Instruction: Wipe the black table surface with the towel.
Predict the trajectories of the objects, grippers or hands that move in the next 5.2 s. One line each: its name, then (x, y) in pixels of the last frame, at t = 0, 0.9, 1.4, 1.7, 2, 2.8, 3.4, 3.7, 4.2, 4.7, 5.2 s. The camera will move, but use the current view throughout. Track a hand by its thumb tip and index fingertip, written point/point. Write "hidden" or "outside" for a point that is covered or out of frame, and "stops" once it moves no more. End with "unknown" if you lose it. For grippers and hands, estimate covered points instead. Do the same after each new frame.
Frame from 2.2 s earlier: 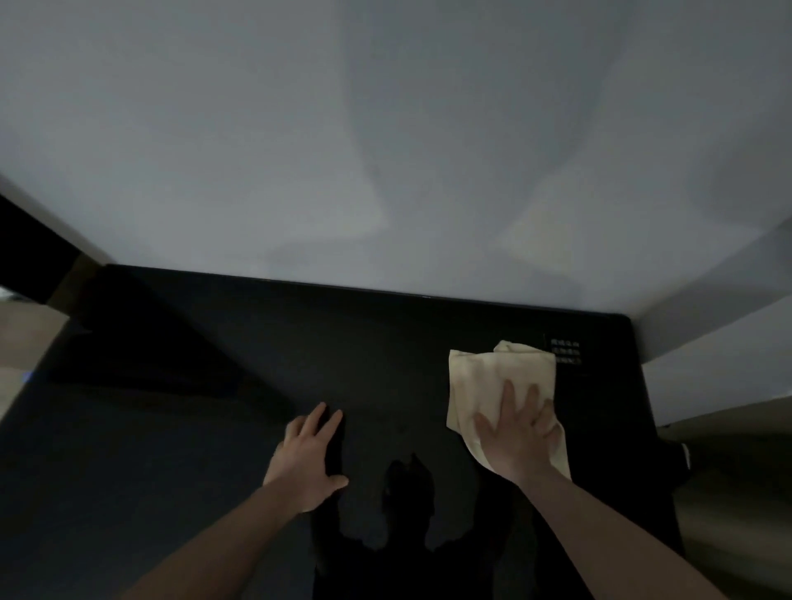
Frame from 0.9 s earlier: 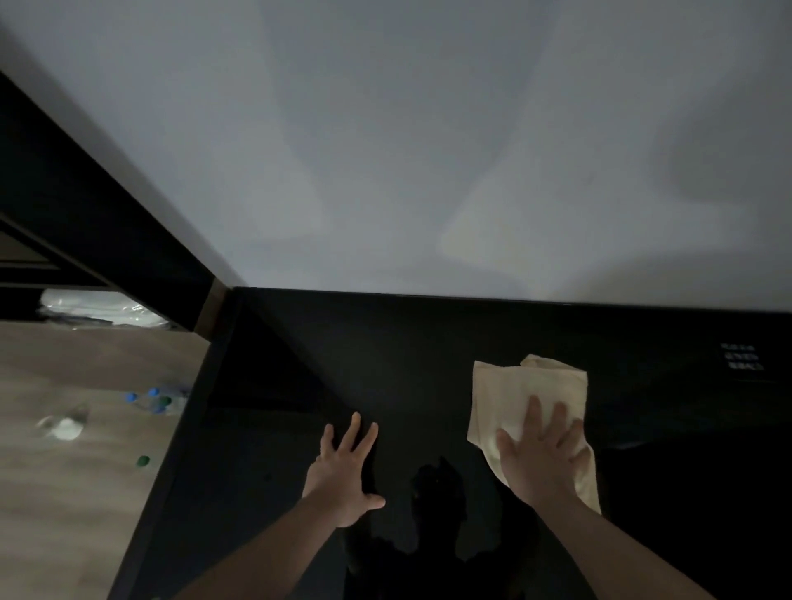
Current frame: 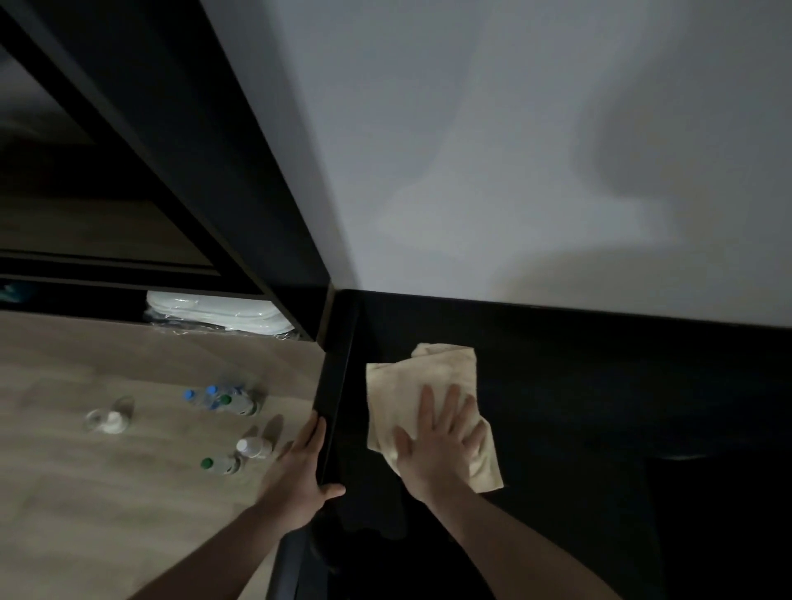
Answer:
cream towel: (427, 412) (362, 410) (368, 385) (374, 377) (406, 383) (515, 398) (565, 405) (672, 431) outside outside outside
left hand: (348, 477)/(318, 407) (392, 455)/(383, 386) (397, 417)/(388, 361) (405, 405)/(390, 355) (448, 412)/(427, 362) (570, 423)/(521, 377) (624, 430)/(573, 382) (740, 455)/(673, 404) outside outside outside
right hand: (396, 424)/(434, 386) (433, 445)/(451, 397) (476, 469)/(495, 437) (473, 478)/(490, 439) (516, 471)/(526, 427) (677, 504)/(675, 463) (753, 520)/(739, 474) outside outside outside outside

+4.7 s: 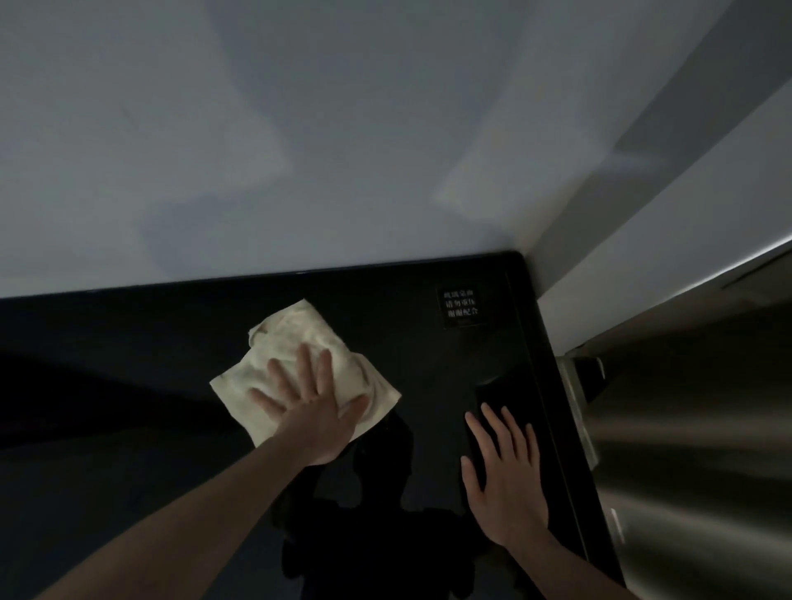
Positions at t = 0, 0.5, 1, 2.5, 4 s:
cream towel: (303, 375) (433, 339) (487, 342) (504, 292) (381, 301)
left hand: (366, 391)/(319, 351) (491, 341)/(446, 313) (486, 309)/(476, 320) (355, 451)/(265, 367) (282, 447)/(249, 366)
right hand: (466, 456)/(471, 417) (467, 457)/(471, 418) (467, 456)/(471, 416) (483, 313)/(524, 285) (335, 308)/(378, 278)

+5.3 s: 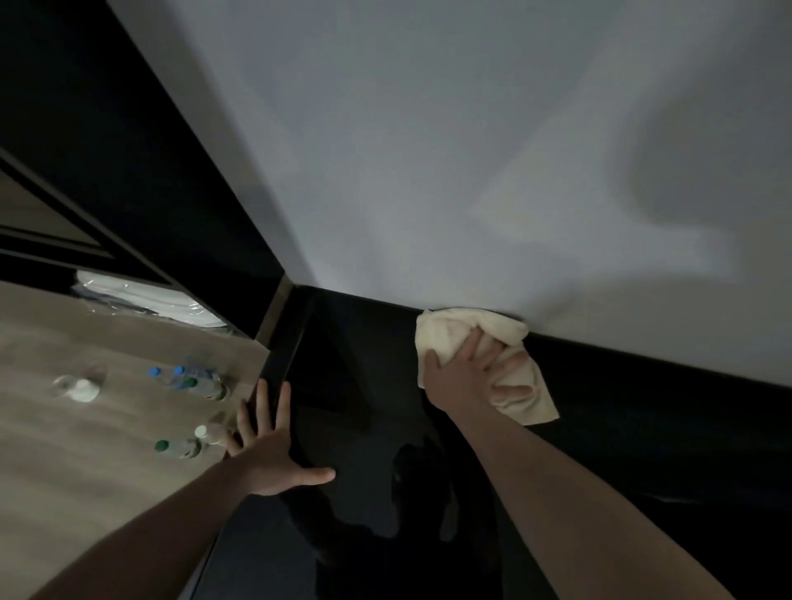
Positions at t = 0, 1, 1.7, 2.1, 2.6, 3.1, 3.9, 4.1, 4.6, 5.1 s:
cream towel: (480, 362) (392, 358) (537, 437) (439, 377) (347, 504) (285, 562) (305, 524) outside outside outside
left hand: (336, 477)/(283, 381) (334, 477)/(284, 382) (335, 473)/(281, 386) (334, 472)/(282, 383) (250, 482)/(268, 400) (193, 539)/(225, 444) (197, 537)/(223, 437) (190, 536)/(219, 439) outside/(273, 524) outside
right hand: (426, 346)/(478, 327) (367, 384)/(383, 340) (481, 430)/(526, 392) (387, 394)/(416, 347) (299, 531)/(331, 466) outside/(269, 522) (257, 554)/(291, 481) outside outside outside

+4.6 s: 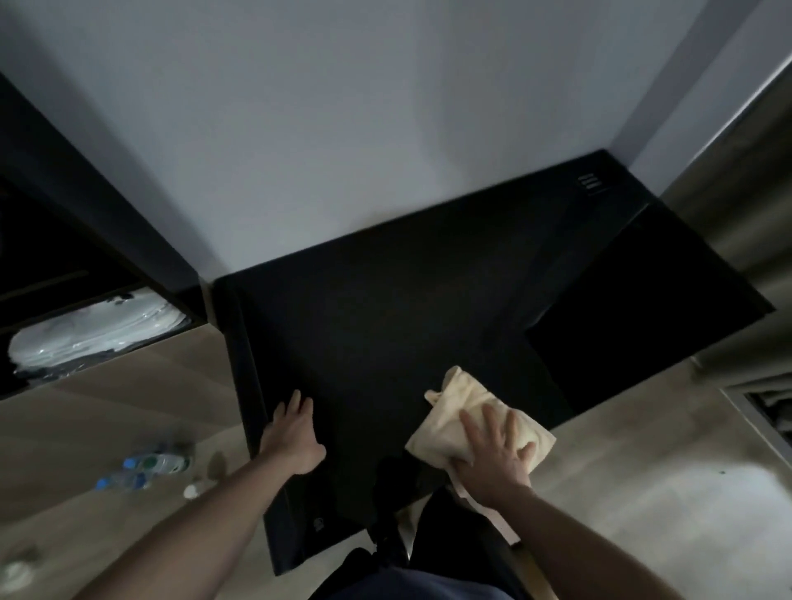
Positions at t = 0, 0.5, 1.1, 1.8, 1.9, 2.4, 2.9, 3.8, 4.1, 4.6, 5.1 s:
cream towel: (476, 433) (498, 408) (602, 347) (644, 340) (662, 328) (724, 278) (692, 266) (655, 250) (628, 204) (643, 236) (640, 275)
left hand: (315, 443)/(303, 393) (397, 436)/(387, 380) (482, 398)/(465, 346) (516, 380)/(498, 330) (529, 368)/(510, 321) (584, 325)/(550, 286) (572, 334)/(535, 299) (545, 318)/(517, 281) (541, 318)/(515, 282) (544, 320)/(517, 282) (559, 333)/(517, 285)
right hand: (445, 462)/(462, 413) (461, 427)/(490, 387) (571, 353)/(595, 325) (616, 345)/(643, 325) (637, 331)/(665, 312) (688, 273)/(722, 265) (654, 267)/(675, 252) (624, 257)/(642, 235) (603, 214)/(613, 193) (625, 255)/(626, 223) (622, 299)/(617, 263)

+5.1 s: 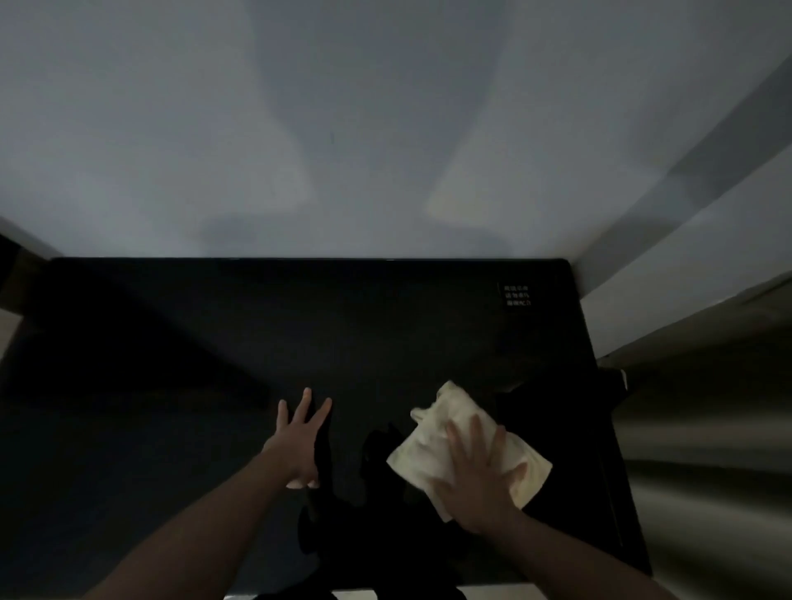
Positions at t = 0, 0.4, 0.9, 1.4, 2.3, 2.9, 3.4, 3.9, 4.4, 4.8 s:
cream towel: (467, 455) (438, 333) (415, 397) (358, 513) (331, 334) (242, 509) (188, 513) (199, 391) (153, 326) (90, 376)
left hand: (322, 484)/(323, 398) (309, 486)/(324, 398) (299, 481)/(322, 401) (169, 508)/(180, 421) (177, 495)/(195, 407) (114, 496)/(147, 416) outside outside outside outside
right hand: (425, 476)/(452, 425) (399, 346)/(425, 313) (377, 408)/(407, 369) (312, 520)/(361, 475) (287, 349)/(318, 313) (202, 531)/(238, 474) (129, 521)/(198, 471) (150, 401)/(200, 356) (99, 336)/(150, 298) (41, 403)/(82, 351)

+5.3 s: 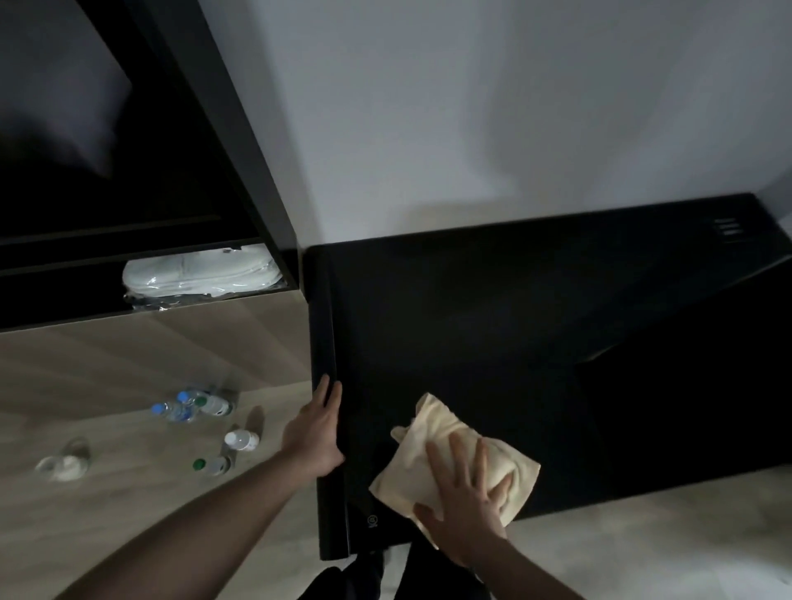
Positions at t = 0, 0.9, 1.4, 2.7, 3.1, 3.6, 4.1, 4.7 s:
cream towel: (452, 469) (368, 293) (353, 361) (555, 465) (626, 433) (667, 421) (533, 457) (365, 514)
left hand: (345, 456)/(335, 377) (333, 448)/(319, 370) (319, 473)/(317, 448) (376, 486)/(344, 405) (383, 480)/(346, 401) (387, 479)/(349, 398) (370, 487)/(346, 400) (245, 559)/(263, 517)
right hand: (413, 505)/(434, 442) (334, 313)/(349, 274) (321, 389)/(329, 339) (516, 482)/(545, 443) (589, 426)/(623, 411) (627, 405)/(663, 397) (497, 450)/(540, 432) (338, 553)/(355, 499)

